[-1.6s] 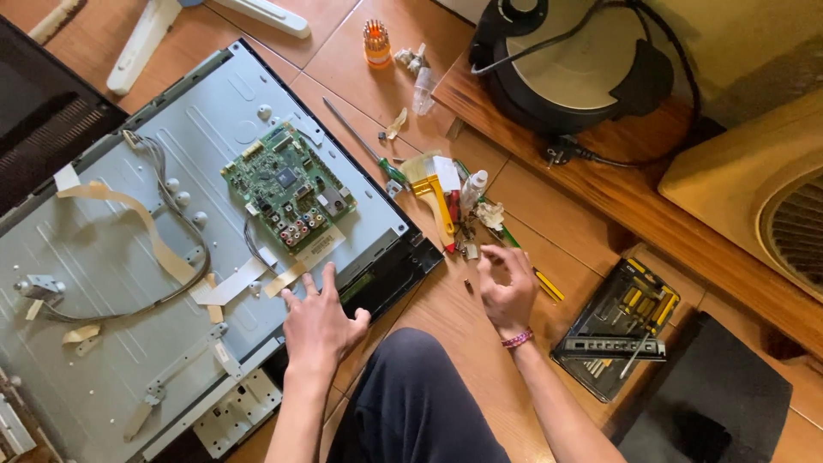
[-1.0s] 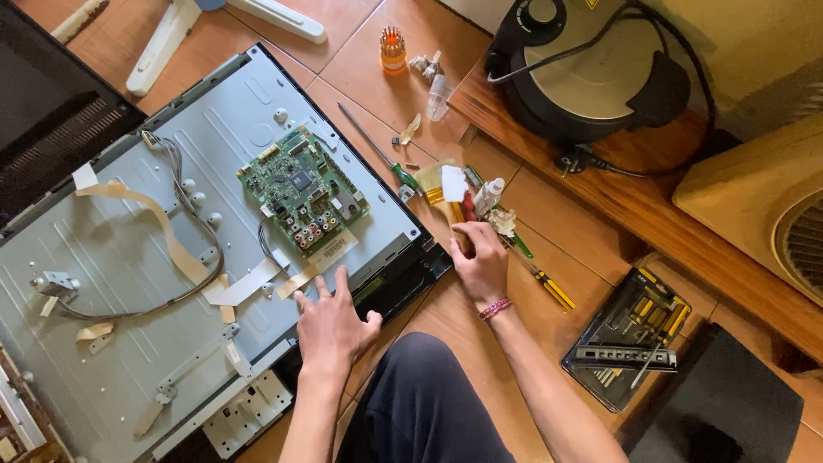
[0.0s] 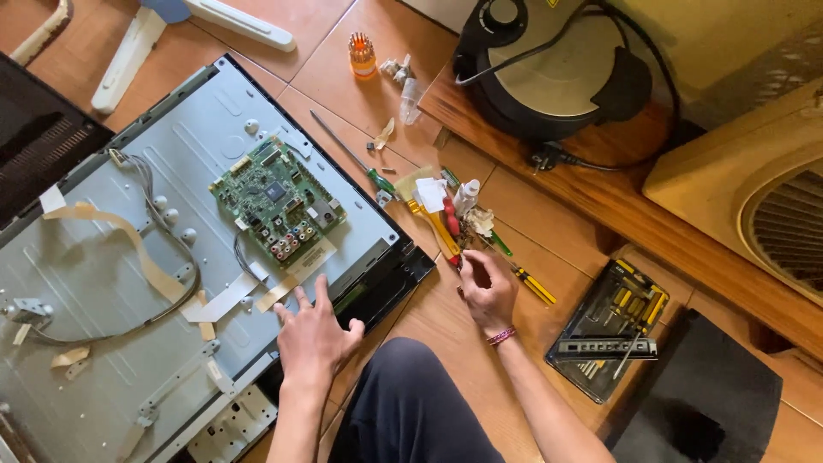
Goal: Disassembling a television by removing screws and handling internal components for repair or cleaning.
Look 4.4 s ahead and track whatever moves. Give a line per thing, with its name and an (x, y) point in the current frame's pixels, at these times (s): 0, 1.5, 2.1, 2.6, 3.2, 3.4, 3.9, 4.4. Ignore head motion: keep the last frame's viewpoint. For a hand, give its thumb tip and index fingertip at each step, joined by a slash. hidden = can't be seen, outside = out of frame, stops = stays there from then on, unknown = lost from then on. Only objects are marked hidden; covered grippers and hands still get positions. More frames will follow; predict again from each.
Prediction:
stubby red screwdriver: (451, 216) (401, 268) (264, 404) (208, 454) (224, 400) (234, 407) (201, 439) (164, 428)
small metal screw: hidden hidden (297, 344) (204, 402) hidden hidden hidden hidden
left hand: (350, 325)/(318, 277) (370, 308)/(352, 276) (254, 395)/(258, 348) outside/(158, 413) (147, 441)/(173, 405) (189, 435)/(193, 410) (188, 435)/(197, 423) (157, 442)/(146, 432)
right hand: (464, 263)/(465, 253) (409, 283)/(410, 262) (316, 356)/(304, 335) (225, 413)/(208, 389) (247, 415)/(225, 373) (248, 416)/(224, 376) (222, 445)/(195, 410) (184, 433)/(170, 403)

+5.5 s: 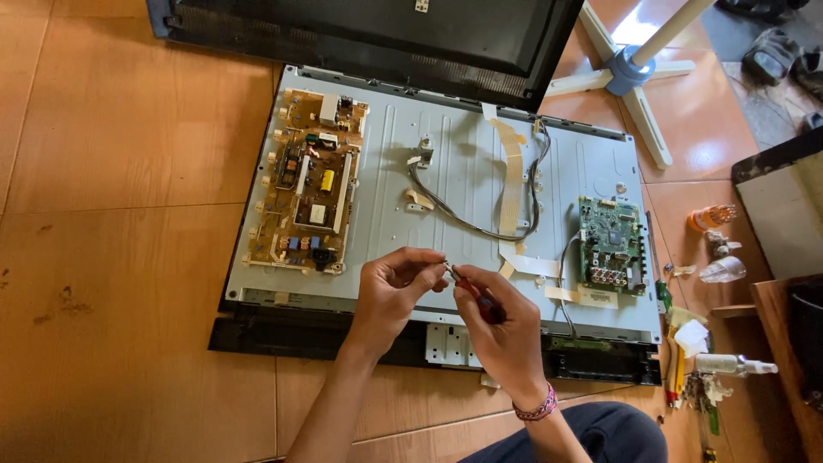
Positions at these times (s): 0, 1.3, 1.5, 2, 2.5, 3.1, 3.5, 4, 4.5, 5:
stubby red screwdriver: (473, 291) (461, 295) (459, 297) (463, 294) (375, 281) (340, 275) (331, 274) hidden hidden hidden
left hand: (440, 274)/(446, 263) (438, 284)/(428, 250) (439, 289)/(427, 246) (441, 282)/(434, 262) (277, 269)/(272, 241) (278, 279)/(276, 250) (284, 285)/(278, 253) (293, 287)/(280, 252) (291, 280)/(280, 258) (288, 272)/(284, 254)
right hand: (457, 294)/(457, 270) (461, 304)/(452, 263) (465, 304)/(454, 258) (453, 301)/(450, 268) (364, 282)/(346, 269) (337, 280)/(321, 272) (328, 276)/(315, 271) (343, 276)/(329, 262) (327, 264)/(335, 257) (317, 254)/(330, 237)

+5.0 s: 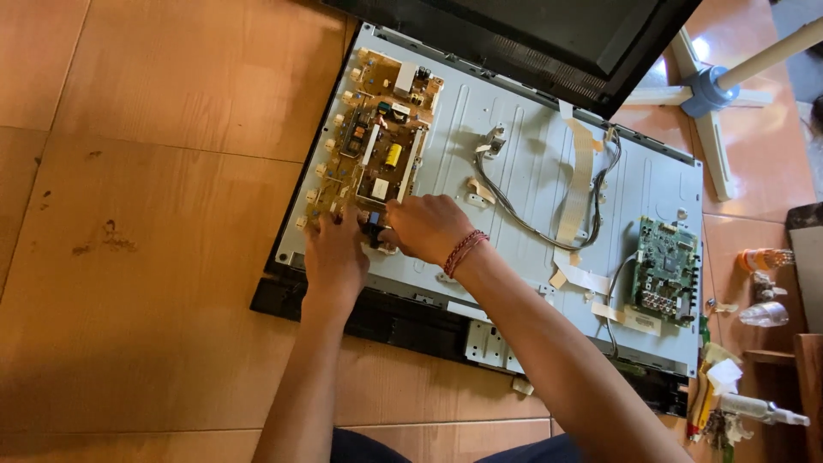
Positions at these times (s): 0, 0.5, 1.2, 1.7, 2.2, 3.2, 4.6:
left hand: (355, 244)/(356, 225) (352, 245)/(357, 218) (353, 239)/(359, 219) (354, 235)/(359, 218) (352, 234)/(357, 210) (356, 239)/(361, 218) (364, 230)/(331, 214)
right hand: (390, 232)/(403, 217) (392, 230)/(414, 225) (398, 230)/(408, 220) (400, 227)/(402, 228) (404, 228)/(404, 236) (387, 225)/(385, 230) (464, 253)/(452, 243)

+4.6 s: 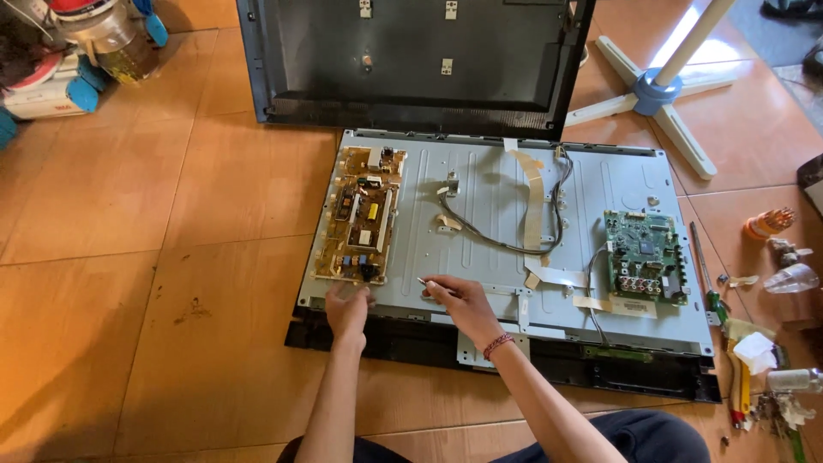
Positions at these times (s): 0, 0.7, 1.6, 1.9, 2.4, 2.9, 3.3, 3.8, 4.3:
stubby red screwdriver: (440, 289) (439, 297) (561, 355) (621, 376) (719, 410) (704, 420) stops
left hand: (363, 290)/(338, 285) (368, 299)/(340, 293) (536, 361)/(543, 339) (644, 404)/(652, 393) (719, 418)/(743, 410) (706, 432)/(725, 423) (705, 431)/(718, 421) stops
right hand: (431, 283)/(422, 279) (430, 291)/(418, 286) (587, 363)/(585, 352) (684, 400)/(682, 390) (718, 454)/(736, 445) (725, 447)/(735, 433) (718, 441)/(729, 423) (740, 455)/(754, 441) (731, 456)/(758, 445)

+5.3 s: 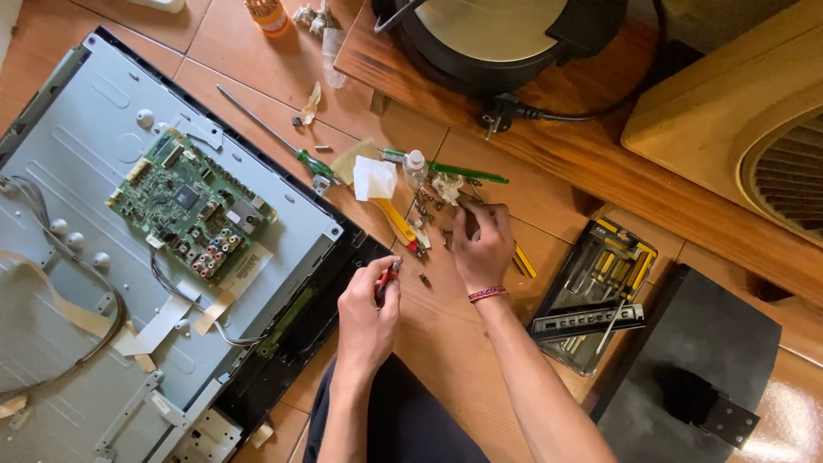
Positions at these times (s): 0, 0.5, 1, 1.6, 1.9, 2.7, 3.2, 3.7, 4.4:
crumpled stained tissue: (449, 186) (449, 186) (449, 186) (449, 186) (449, 186) (449, 186) (449, 186) (469, 168) (470, 165)
right hand: (460, 209)/(460, 204) (465, 205)/(468, 185) (464, 198)/(463, 192) (464, 198)/(463, 198) (468, 195)/(467, 194) (416, 273)/(414, 264) (436, 242)/(427, 225) (457, 225)/(466, 186) (446, 194)/(448, 183)

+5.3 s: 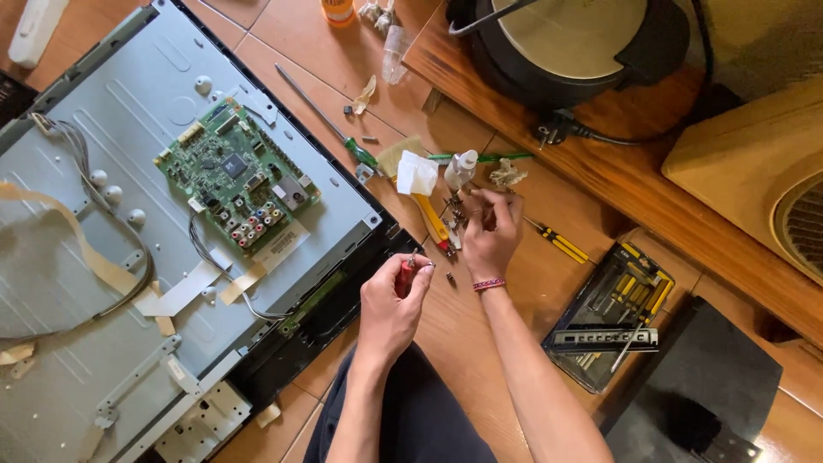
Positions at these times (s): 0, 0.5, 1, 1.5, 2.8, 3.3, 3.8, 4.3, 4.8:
right hand: (472, 195)/(474, 192) (476, 196)/(474, 193) (474, 207)/(465, 194) (471, 206)/(463, 196) (460, 197)/(465, 193) (486, 203)/(490, 205) (469, 237)/(466, 221) (487, 249)/(476, 246) (497, 257)/(490, 244)

